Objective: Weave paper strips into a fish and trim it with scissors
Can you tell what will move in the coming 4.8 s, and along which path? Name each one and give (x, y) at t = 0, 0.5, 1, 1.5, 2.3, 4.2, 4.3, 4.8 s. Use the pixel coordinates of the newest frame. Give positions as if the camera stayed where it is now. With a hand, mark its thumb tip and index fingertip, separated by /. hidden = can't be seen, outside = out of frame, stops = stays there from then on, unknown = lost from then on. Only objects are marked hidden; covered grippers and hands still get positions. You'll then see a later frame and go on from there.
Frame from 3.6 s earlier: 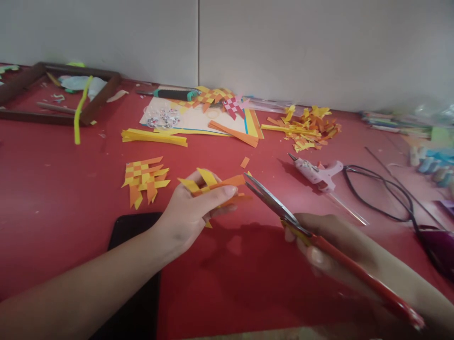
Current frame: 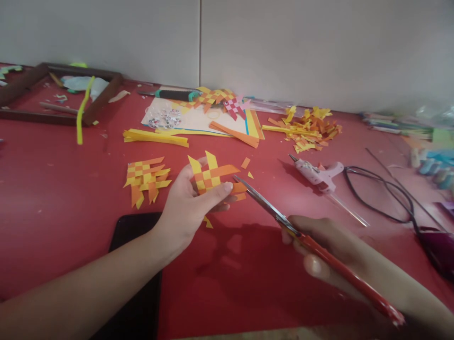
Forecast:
small orange and yellow woven paper fish: (210, 179) (210, 179) (209, 180) (210, 180) (210, 179) (194, 156) stops
scissors with red and yellow handles: (289, 227) (289, 227) (288, 228) (287, 229) (288, 228) (327, 197) (331, 207) (323, 211)
left hand: (233, 181)/(214, 174) (235, 181)/(220, 172) (236, 182)/(219, 171) (235, 184)/(220, 173) (234, 182)/(221, 172) (265, 197)/(245, 161) (268, 183)/(257, 158) (250, 191)/(260, 187)

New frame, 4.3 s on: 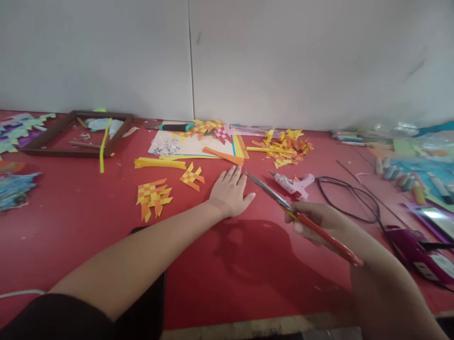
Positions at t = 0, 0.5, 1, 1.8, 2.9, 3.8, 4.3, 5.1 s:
scissors with red and yellow handles: (289, 210) (299, 216) (314, 226) stops
left hand: (253, 195)/(244, 175) (236, 202)/(245, 198) (214, 196)/(218, 193) (212, 196)/(217, 196) (209, 198)/(214, 195) (159, 261)/(162, 225) (165, 241)/(168, 215) (169, 235)/(172, 212)
right hand: (287, 225)/(291, 226) (307, 232)/(304, 216) (305, 227)/(294, 226) (229, 209)/(218, 203) (280, 150)/(278, 146) (227, 205)/(233, 194) (229, 206)/(230, 199) (231, 201)/(230, 200)

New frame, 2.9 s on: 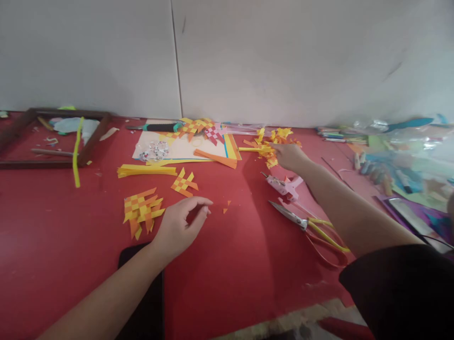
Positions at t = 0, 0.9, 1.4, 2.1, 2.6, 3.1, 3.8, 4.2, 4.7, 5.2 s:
small orange and yellow woven paper fish: (183, 183) (183, 183) (183, 183) (183, 183) (183, 183) (185, 179) (198, 191) (202, 196) stops
clear plastic box of googly eyes: (152, 151) (152, 151) (152, 151) (152, 151) (152, 151) (152, 151) (152, 151) (152, 151) (159, 147) (216, 219)
left hand: (205, 208)/(210, 204) (155, 280)/(156, 240) (161, 259)/(161, 228) (164, 250)/(165, 224) (176, 235)/(166, 210) (206, 202)/(196, 180) (213, 210)/(208, 193) (186, 179)/(176, 162) (170, 157)/(140, 131) (223, 235)/(198, 192)
right hand: (271, 150)/(270, 146) (222, 211)/(228, 199) (225, 212)/(225, 204) (227, 207)/(225, 205) (228, 205)/(225, 201) (225, 203)/(227, 213) (275, 148)/(273, 154) (290, 155)/(287, 153) (282, 178)/(272, 172) (247, 201)/(241, 196)

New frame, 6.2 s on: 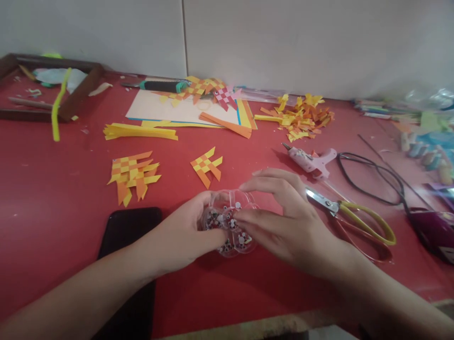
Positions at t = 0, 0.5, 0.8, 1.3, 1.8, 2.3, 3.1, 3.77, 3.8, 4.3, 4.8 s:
clear plastic box of googly eyes: (230, 224) (229, 233) (230, 233) (230, 233) (229, 233) (233, 230) (234, 265) (238, 291) (238, 290) (233, 281) (232, 276)
left hand: (231, 235)/(234, 203) (231, 244)/(245, 216) (232, 244)/(246, 219) (231, 247)/(244, 215) (233, 246)/(246, 215) (231, 240)/(233, 204) (225, 262)/(235, 203) (231, 278)/(245, 216) (231, 278)/(247, 216) (226, 273)/(236, 199) (227, 271)/(226, 195)
right hand: (244, 218)/(242, 221) (238, 221)/(239, 229) (239, 223)/(239, 230) (240, 224)/(240, 233) (242, 226)/(241, 231) (268, 183)/(259, 185) (237, 228)/(251, 241) (243, 246)/(240, 232) (244, 246)/(240, 232) (241, 243)/(247, 234) (243, 228)/(248, 220)

